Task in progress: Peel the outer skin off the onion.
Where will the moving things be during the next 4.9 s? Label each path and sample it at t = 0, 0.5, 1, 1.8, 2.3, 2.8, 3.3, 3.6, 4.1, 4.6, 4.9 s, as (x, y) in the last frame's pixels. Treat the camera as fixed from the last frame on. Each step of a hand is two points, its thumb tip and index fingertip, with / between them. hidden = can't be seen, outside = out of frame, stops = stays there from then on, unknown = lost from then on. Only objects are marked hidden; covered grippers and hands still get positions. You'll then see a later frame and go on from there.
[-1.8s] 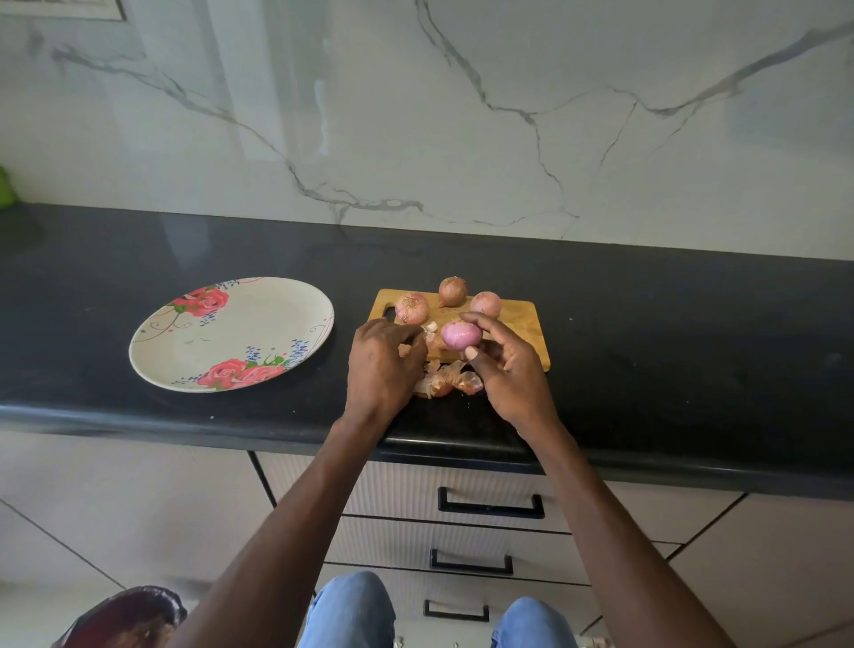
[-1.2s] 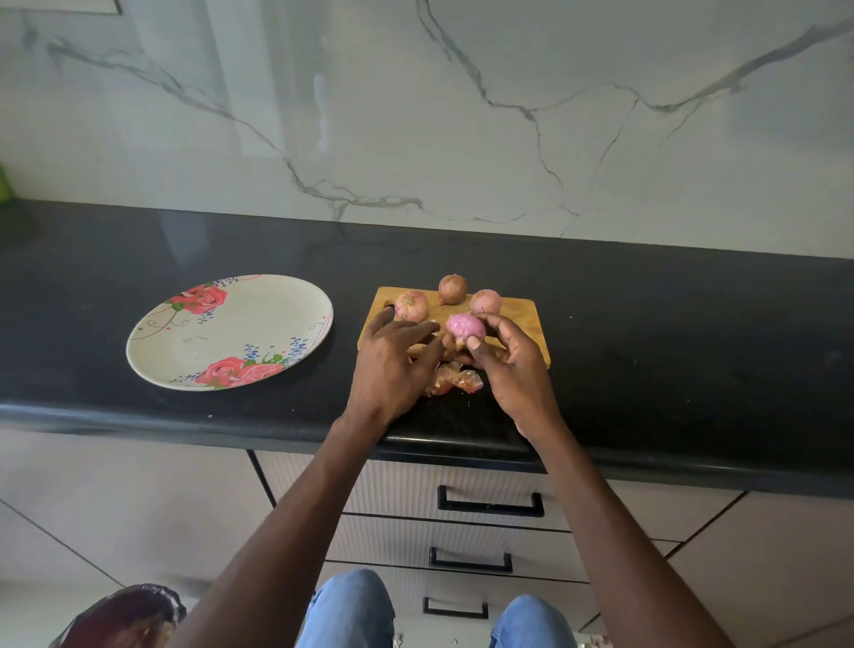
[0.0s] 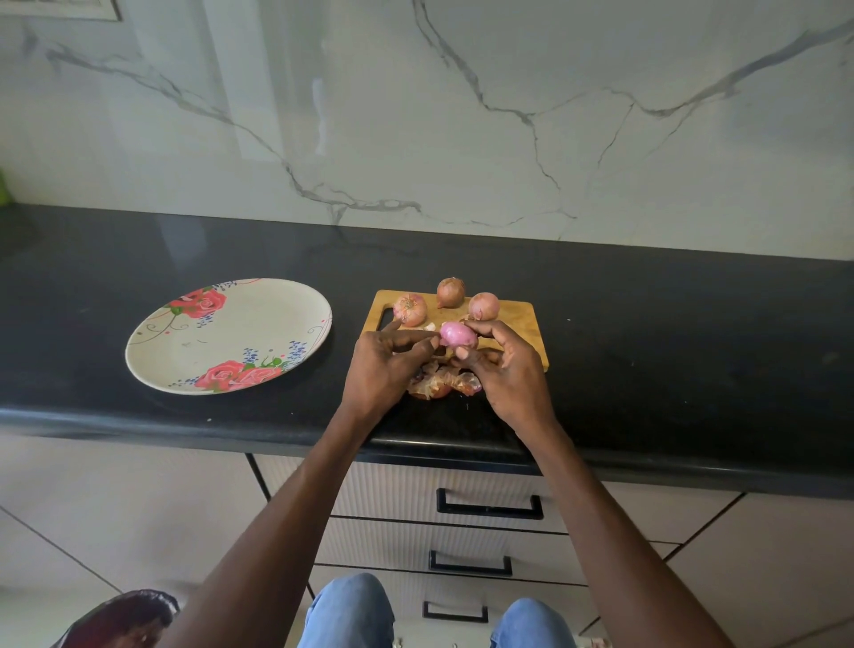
pink partly peeled onion: (458, 335) (454, 338) (454, 340) (462, 334) (462, 335) (461, 337) (464, 341) (452, 357) (468, 336) (464, 339) (461, 342)
left hand: (434, 339)/(443, 332) (434, 347)/(437, 351) (435, 353)/(438, 357) (416, 339)/(425, 344) (419, 337)/(423, 312) (432, 346)/(433, 336) (444, 349)/(440, 348) (428, 343)/(428, 337) (414, 332)/(420, 326) (444, 344)/(440, 329) (440, 342)/(440, 335)
right hand: (455, 344)/(460, 324) (447, 353)/(458, 323) (456, 351)/(459, 320) (464, 337)/(462, 315) (465, 340)/(466, 315) (462, 347)/(461, 317) (457, 347)/(459, 326) (447, 362)/(445, 340) (474, 336)/(464, 323) (469, 335)/(461, 328) (466, 337)/(457, 334)

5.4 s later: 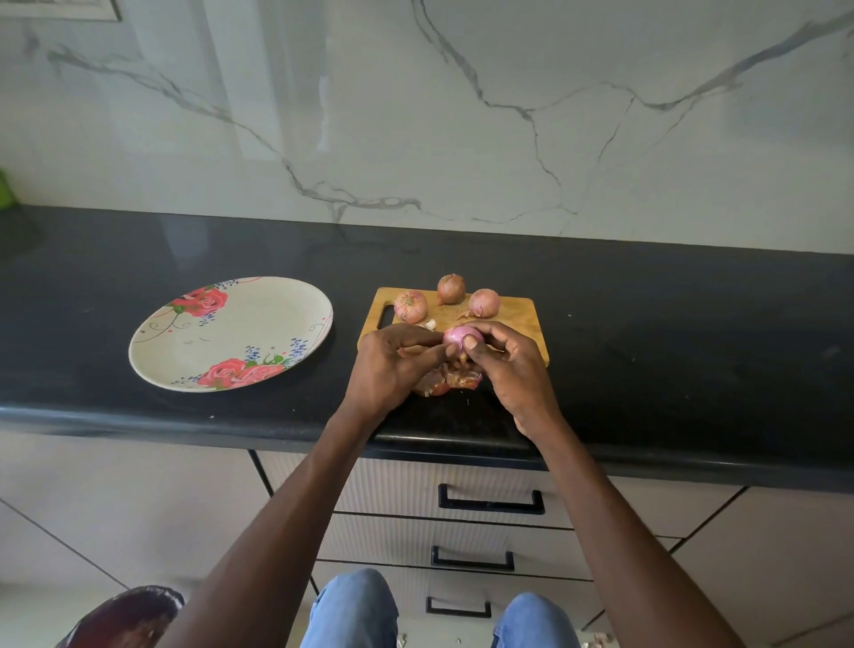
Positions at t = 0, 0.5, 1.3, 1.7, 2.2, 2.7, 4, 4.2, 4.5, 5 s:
left hand: (448, 344)/(446, 336) (447, 344)/(449, 337) (440, 342)/(447, 339) (430, 339)/(438, 337) (441, 343)/(444, 337) (436, 341)/(438, 337) (436, 350)/(439, 353) (437, 351)/(439, 350) (439, 351)/(439, 351) (426, 338)/(431, 324)

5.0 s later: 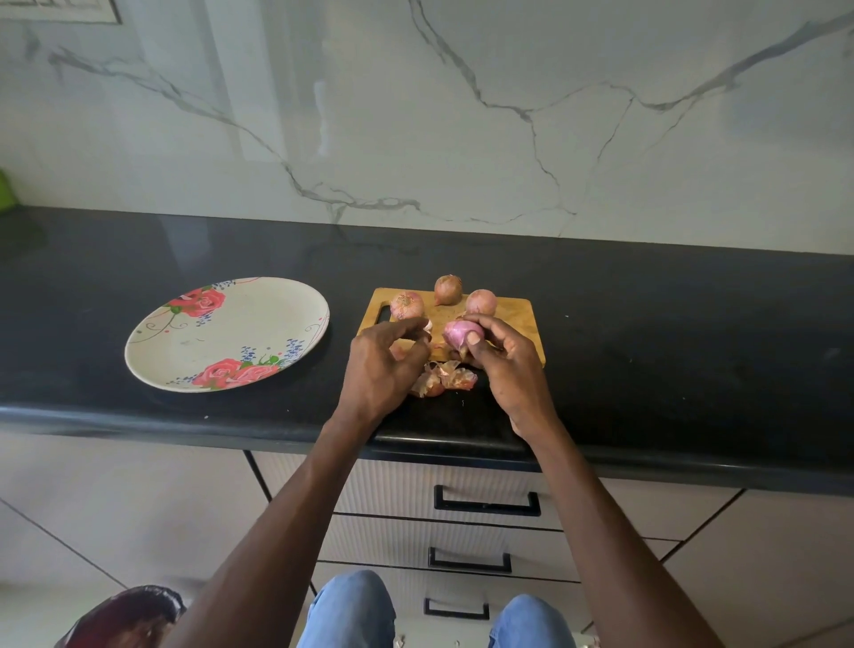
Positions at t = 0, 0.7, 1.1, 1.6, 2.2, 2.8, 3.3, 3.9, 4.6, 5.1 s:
left hand: (422, 339)/(427, 325) (436, 344)/(437, 333) (434, 339)/(437, 335) (428, 340)/(436, 338) (427, 341)/(435, 341) (436, 341)/(436, 325) (430, 344)/(435, 341) (432, 343)/(437, 334) (423, 346)/(420, 351) (407, 338)/(417, 325)
right hand: (469, 332)/(462, 317) (462, 336)/(457, 323) (463, 335)/(456, 324) (460, 337)/(453, 326) (461, 339)/(451, 331) (464, 339)/(456, 317) (461, 342)/(450, 324) (460, 343)/(454, 322) (459, 345)/(449, 323) (462, 345)/(456, 327)

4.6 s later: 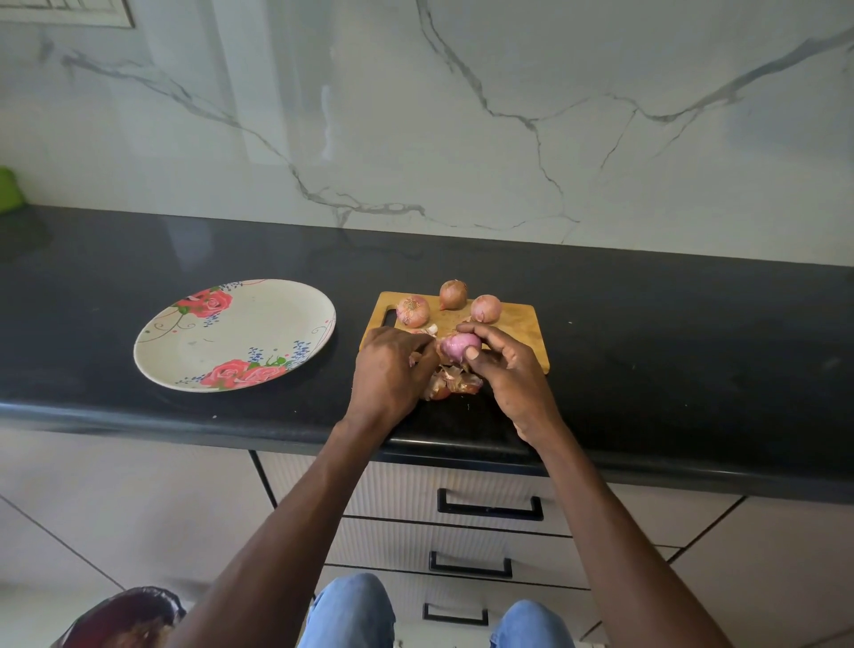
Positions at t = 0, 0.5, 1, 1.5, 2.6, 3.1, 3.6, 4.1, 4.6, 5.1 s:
left hand: (429, 349)/(426, 354) (414, 342)/(424, 329) (446, 348)/(448, 341) (438, 352)/(443, 353) (438, 342)/(444, 335) (435, 346)/(439, 342) (419, 342)/(423, 339) (422, 335)/(425, 330) (425, 339)/(417, 362) (443, 346)/(442, 336)
right hand: (465, 349)/(455, 327) (468, 349)/(463, 331) (459, 351)/(471, 320) (460, 354)/(464, 322) (461, 352)/(465, 318) (453, 361)/(456, 327) (457, 362)/(458, 332) (476, 337)/(462, 321) (480, 335)/(469, 323) (468, 335)/(464, 328)

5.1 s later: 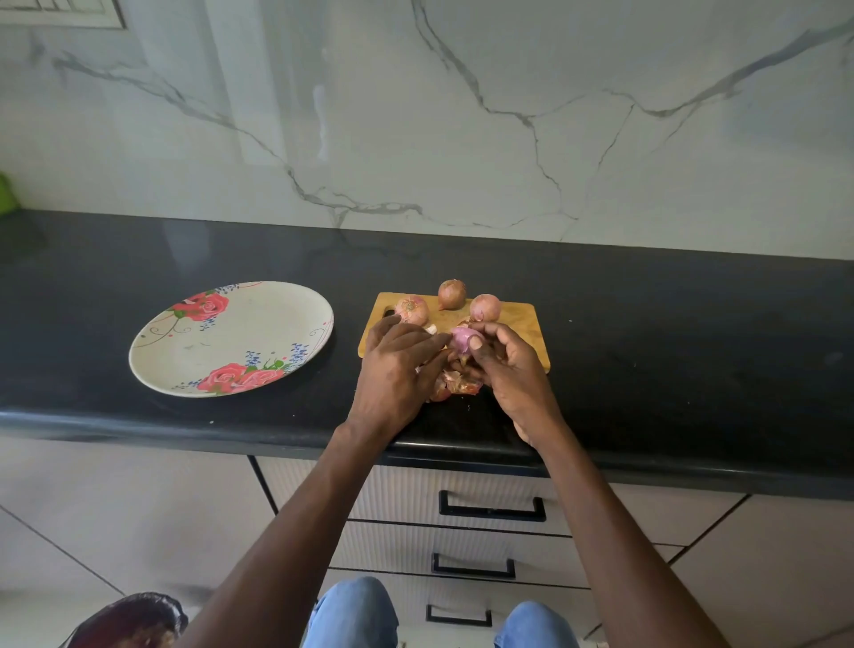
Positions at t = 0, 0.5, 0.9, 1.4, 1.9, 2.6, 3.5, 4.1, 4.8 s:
right hand: (467, 334)/(464, 328) (459, 341)/(459, 338) (474, 336)/(462, 331) (479, 338)/(462, 325) (463, 346)/(459, 327) (461, 348)/(457, 330) (460, 349)/(461, 328) (458, 346)/(461, 326) (451, 350)/(458, 328)

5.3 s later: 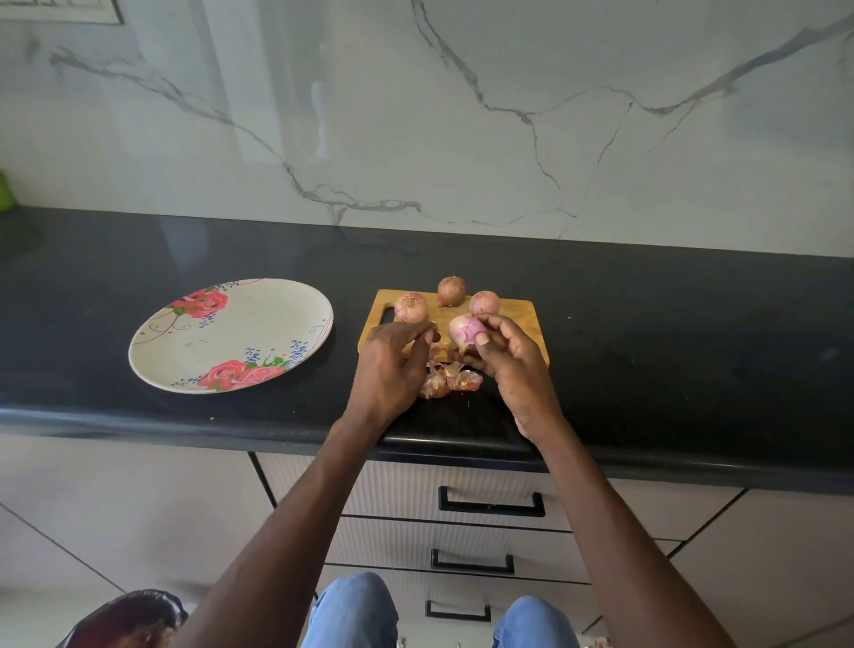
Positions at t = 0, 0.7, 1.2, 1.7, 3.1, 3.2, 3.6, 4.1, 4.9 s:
left hand: (426, 334)/(432, 324) (440, 346)/(442, 352) (440, 351)/(437, 363) (430, 350)/(431, 356) (428, 338)/(429, 327) (441, 345)/(441, 331) (442, 342)/(441, 330) (438, 342)/(442, 338) (436, 339)/(439, 338)
right hand: (475, 333)/(470, 317) (455, 342)/(460, 322) (455, 340)/(457, 322) (472, 333)/(468, 318) (481, 331)/(470, 314) (480, 332)/(468, 319) (471, 332)/(456, 316) (470, 335)/(456, 317) (457, 346)/(451, 320)

